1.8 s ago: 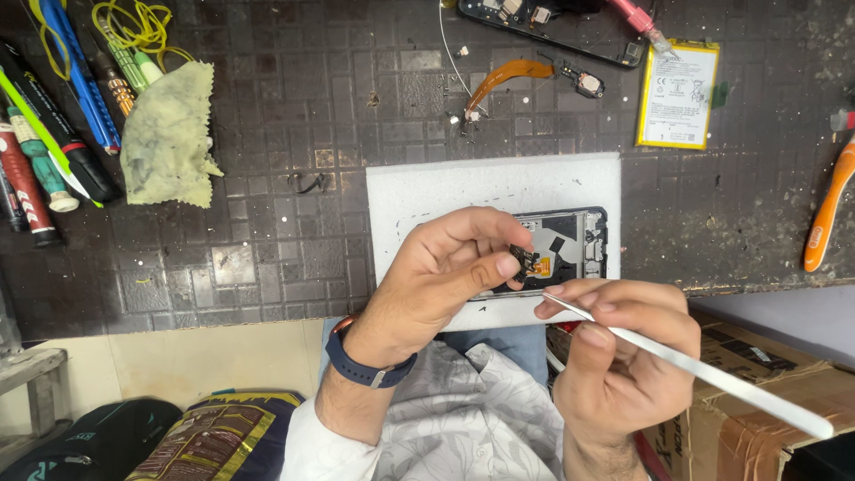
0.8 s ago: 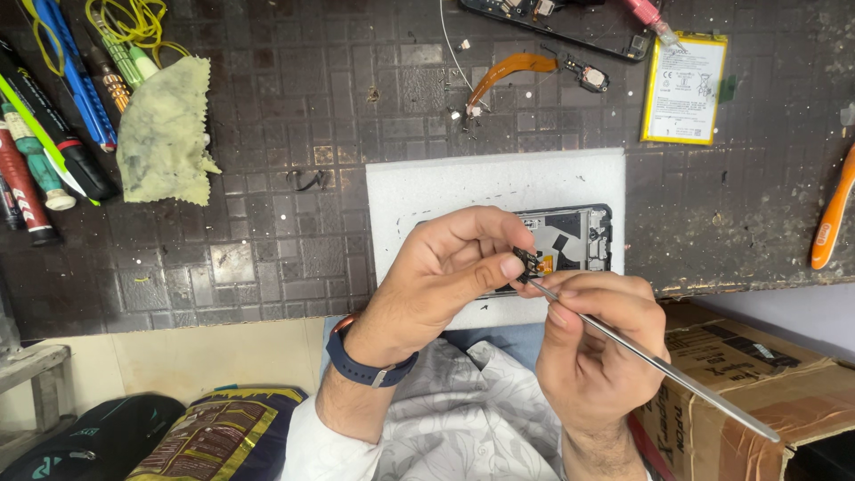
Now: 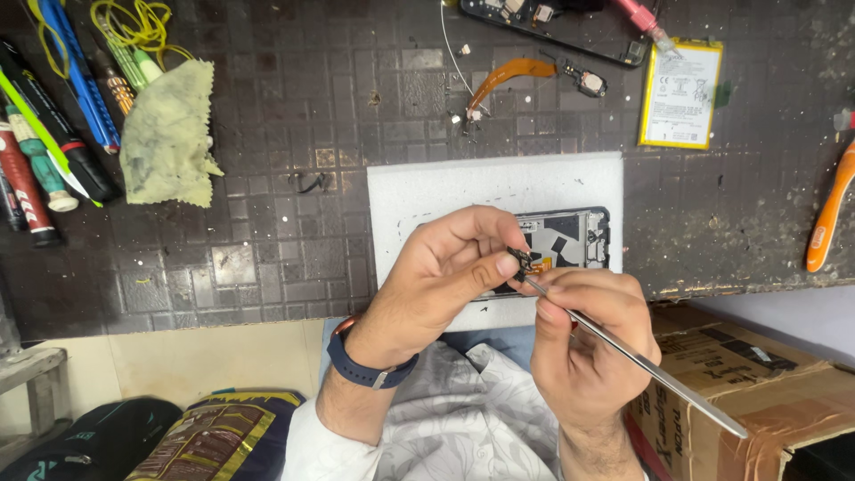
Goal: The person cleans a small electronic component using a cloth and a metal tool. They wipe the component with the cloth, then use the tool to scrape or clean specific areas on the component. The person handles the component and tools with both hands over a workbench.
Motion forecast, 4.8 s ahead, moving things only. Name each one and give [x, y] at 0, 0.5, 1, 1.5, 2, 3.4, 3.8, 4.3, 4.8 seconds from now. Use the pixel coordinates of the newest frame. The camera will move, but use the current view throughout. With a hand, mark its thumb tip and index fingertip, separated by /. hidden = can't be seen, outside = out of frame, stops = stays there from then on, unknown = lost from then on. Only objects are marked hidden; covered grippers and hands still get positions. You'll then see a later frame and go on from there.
small black circuit board: [522, 263] [517, 258] [513, 255] [484, 259] [477, 251] hidden hidden hidden [405, 191]
metal tweezers: [636, 357] [676, 325] [715, 293] [754, 262] [707, 206] [738, 218] [760, 243] [712, 258] [692, 254]
pale green cloth: [168, 136] [168, 136] [168, 136] [168, 136] [168, 136] [154, 117] [295, 213] [534, 183] [483, 154]
left hand: [510, 262]/[522, 245] [506, 260]/[516, 238] [503, 255]/[524, 227] [478, 254]/[483, 241] [465, 255]/[461, 231] [135, 117]/[116, 113] [246, 190]/[245, 203] [538, 197]/[528, 176] [497, 187]/[484, 162]
right hand: [544, 294]/[568, 291] [396, 466]/[439, 451] outside/[414, 475] [744, 269]/[700, 246] [675, 213]/[636, 227] [706, 224]/[657, 234] [705, 235]/[665, 219] [688, 250]/[682, 225] [658, 238]/[667, 227]

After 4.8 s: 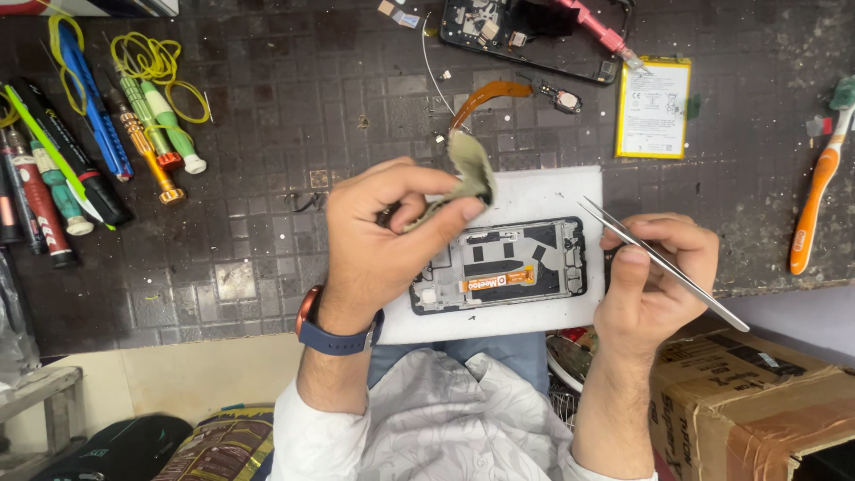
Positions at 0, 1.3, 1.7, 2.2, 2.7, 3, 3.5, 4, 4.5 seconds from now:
small black circuit board: [387, 214] hidden hidden [325, 73] [318, 88] [318, 90] [345, 107] [466, 212] [482, 211]
metal tweezers: [664, 265] [664, 263] [668, 265] [686, 290] [519, 161] [557, 171] [746, 138] [709, 223] [695, 255]
pale green cloth: [465, 176] [430, 83] [418, 69] [430, 89] [423, 94] [432, 101] [425, 149] [538, 266] [549, 258]
left hand: [473, 208]/[458, 186] [415, 37]/[407, 31] [399, 5]/[400, 24] [412, 28]/[412, 47] [406, 56]/[403, 79] [398, 57]/[399, 76] [408, 119]/[412, 140] [529, 265]/[539, 266] [539, 258]/[542, 258]
right hand: [629, 250]/[642, 239] [632, 238]/[638, 237] [641, 246]/[642, 238] [645, 256]/[628, 236] [448, 135]/[480, 104] [505, 122]/[524, 120] [686, 113]/[698, 135] [722, 228]/[704, 207] [694, 274]/[679, 258]

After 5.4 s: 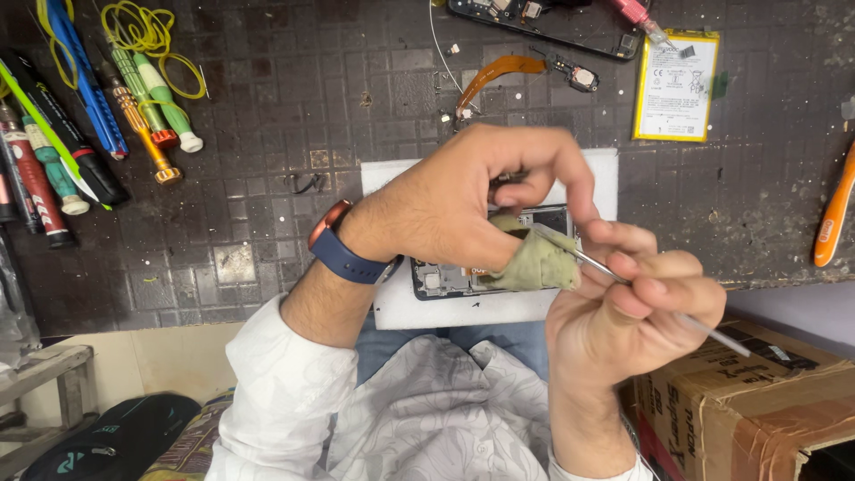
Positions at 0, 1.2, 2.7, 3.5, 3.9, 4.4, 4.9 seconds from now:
small black circuit board: [508, 179] [514, 173] [499, 104] [487, 66] [500, 61] [554, 160] [557, 178]
metal tweezers: [641, 291] [714, 296] [696, 235] [694, 234] [695, 235] [685, 240] [681, 241]
pale green cloth: [534, 259] [554, 260] [602, 264] [595, 263] [594, 264] [573, 240] [569, 236]
left hand: [559, 268]/[573, 220] [592, 261]/[608, 151] [500, 107]/[542, 64] [487, 73]/[507, 33] [497, 73]/[509, 47] [545, 152]/[578, 122] [550, 173]/[587, 143]
right hand: [626, 294]/[638, 280] [702, 304]/[712, 280] [722, 247]/[697, 237] [717, 244]/[693, 232] [719, 246]/[693, 231] [705, 246]/[684, 233] [691, 247]/[677, 237]

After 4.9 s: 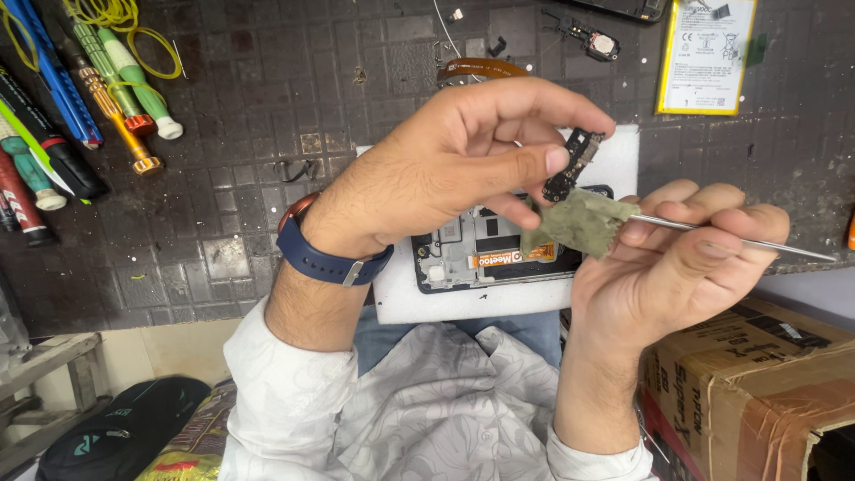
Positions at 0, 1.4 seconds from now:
left hand: [563, 159]/[607, 122] [561, 162]/[586, 121]
right hand: [721, 240]/[703, 226] [693, 236]/[692, 227]

